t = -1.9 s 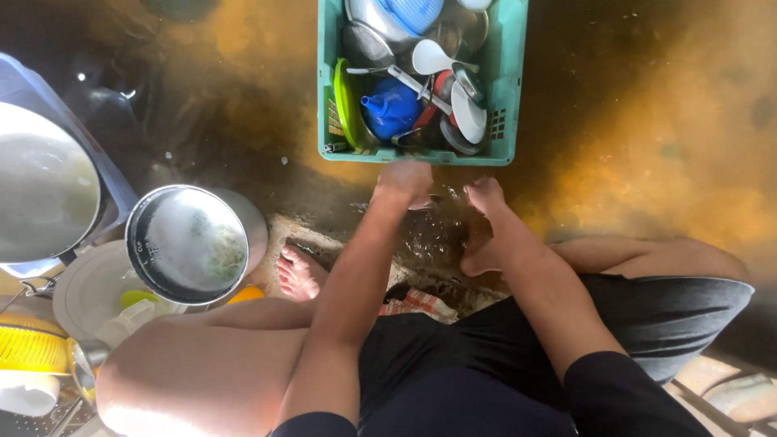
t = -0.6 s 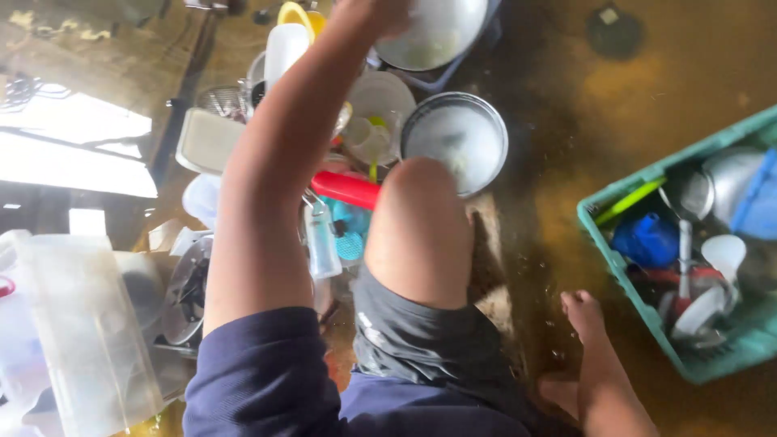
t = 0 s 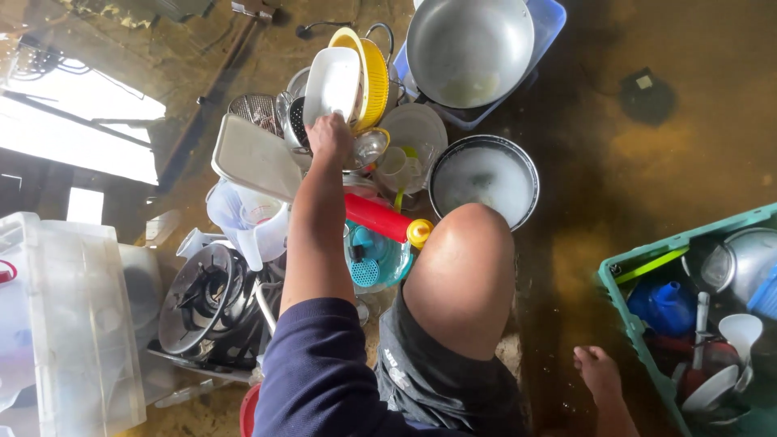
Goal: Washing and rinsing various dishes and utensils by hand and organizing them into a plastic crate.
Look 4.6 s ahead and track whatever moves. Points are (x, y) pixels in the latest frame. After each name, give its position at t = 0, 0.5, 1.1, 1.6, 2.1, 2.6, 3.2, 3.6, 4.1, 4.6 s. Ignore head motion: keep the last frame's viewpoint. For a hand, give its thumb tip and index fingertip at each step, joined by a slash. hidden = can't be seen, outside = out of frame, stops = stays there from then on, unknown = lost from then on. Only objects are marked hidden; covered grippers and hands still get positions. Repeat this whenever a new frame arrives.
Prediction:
white plastic container: (331, 85) (310, 72) (601, 348) (601, 368) (585, 380) (578, 369) outside outside (704, 385) (694, 356)
small clear glass cup: hidden hidden hidden hidden hidden hidden (585, 320) (617, 302) stops
left hand: (338, 129)/(341, 131) (315, 79)/(304, 70) (593, 332)/(597, 336) (557, 351)/(563, 353) (556, 354)/(555, 355) (556, 355)/(561, 357) (649, 335)/(659, 345) (678, 317)/(684, 320) (644, 277)/(643, 273) (540, 301)/(529, 291)
right hand: (578, 349)/(578, 353) (558, 350)/(563, 353) (648, 369)/(594, 352) (611, 409)/(635, 397) (606, 422)/(602, 416) (586, 406)/(587, 408) outside outside (775, 431)/(753, 435) (712, 406)/(712, 420)

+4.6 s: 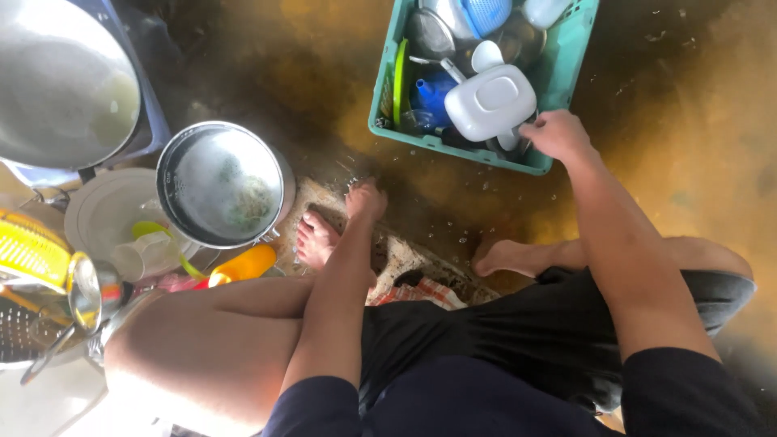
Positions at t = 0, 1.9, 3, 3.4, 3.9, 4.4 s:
white plastic container: (489, 103) (515, 101) stops
small round steel lid: hidden hidden (419, 191) (464, 216) (462, 196) (468, 203)
small round steel saucer: hidden hidden (415, 194) (456, 190) (455, 195) (465, 198)
left hand: (384, 191)/(374, 193) (3, 303)/(7, 304) (407, 211)/(404, 196) (462, 202)/(456, 199) (451, 199)/(446, 198) (466, 212)/(464, 203)
right hand: (521, 131)/(534, 136) (446, 202)/(455, 203) (451, 173)/(439, 186) (462, 190)/(467, 194) (485, 194)/(498, 182) (470, 202)/(474, 184)

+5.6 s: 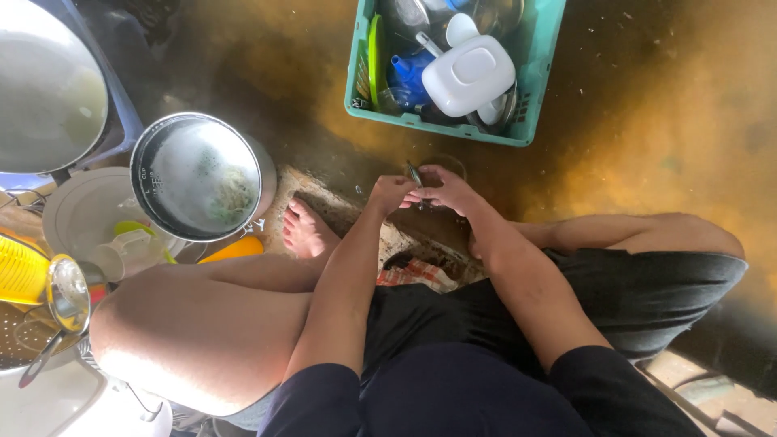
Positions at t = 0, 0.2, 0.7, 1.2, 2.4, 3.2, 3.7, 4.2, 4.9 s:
small round steel lid: (415, 180) (414, 175) (438, 168) (450, 173) (521, 25) hidden hidden hidden hidden
small round steel saucer: (413, 176) (412, 172) (395, 158) (398, 163) (395, 173) (439, 159) (430, 179) (529, 21) hidden
left hand: (414, 186)/(416, 187) (410, 186)/(412, 187) (371, 162)/(369, 164) (381, 166)/(380, 168) (383, 176)/(389, 170) (441, 165)/(439, 160) (387, 210)/(384, 189) (408, 189)/(399, 175) (421, 189)/(419, 187)
right hand: (413, 195)/(419, 169) (409, 196)/(415, 166) (452, 171)/(454, 159) (469, 180)/(474, 183) (511, 53)/(522, 52) (429, 186)/(442, 142) (442, 167)/(449, 173) (547, 42)/(545, 54) (440, 197)/(447, 186)

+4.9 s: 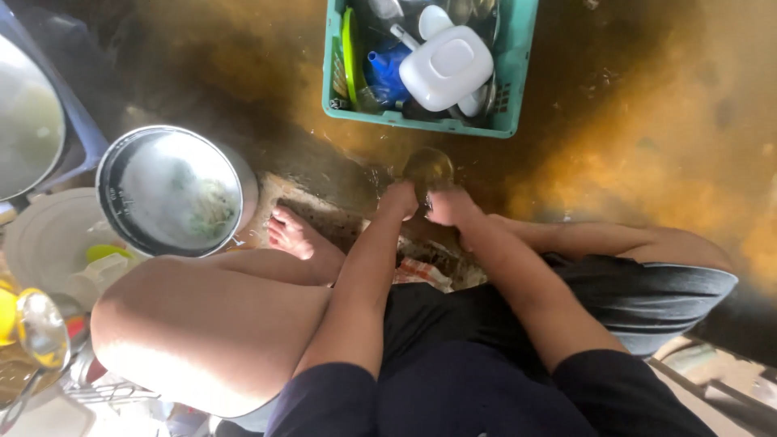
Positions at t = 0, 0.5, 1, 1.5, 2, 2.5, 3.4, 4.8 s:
small steel bowl: (427, 172) (437, 197) (420, 190) (417, 199) (416, 193) (467, 66) (472, 6) (472, 6)
small steel bowl: hidden hidden (415, 188) (414, 201) (409, 189) (405, 178) (400, 173) (414, 171)
left hand: (409, 202)/(406, 199) (396, 218)/(391, 213) (407, 185)/(395, 184) (406, 190)/(388, 187) (399, 204)/(401, 192) (395, 201)/(391, 210) (402, 190)/(399, 186) (422, 178)/(424, 176)
right hand: (428, 209)/(435, 197) (424, 216)/(429, 219) (419, 185)/(424, 183) (420, 189)/(429, 183) (429, 210)/(431, 206) (507, 60)/(496, 57) (440, 166)/(432, 170) (422, 204)/(417, 193)

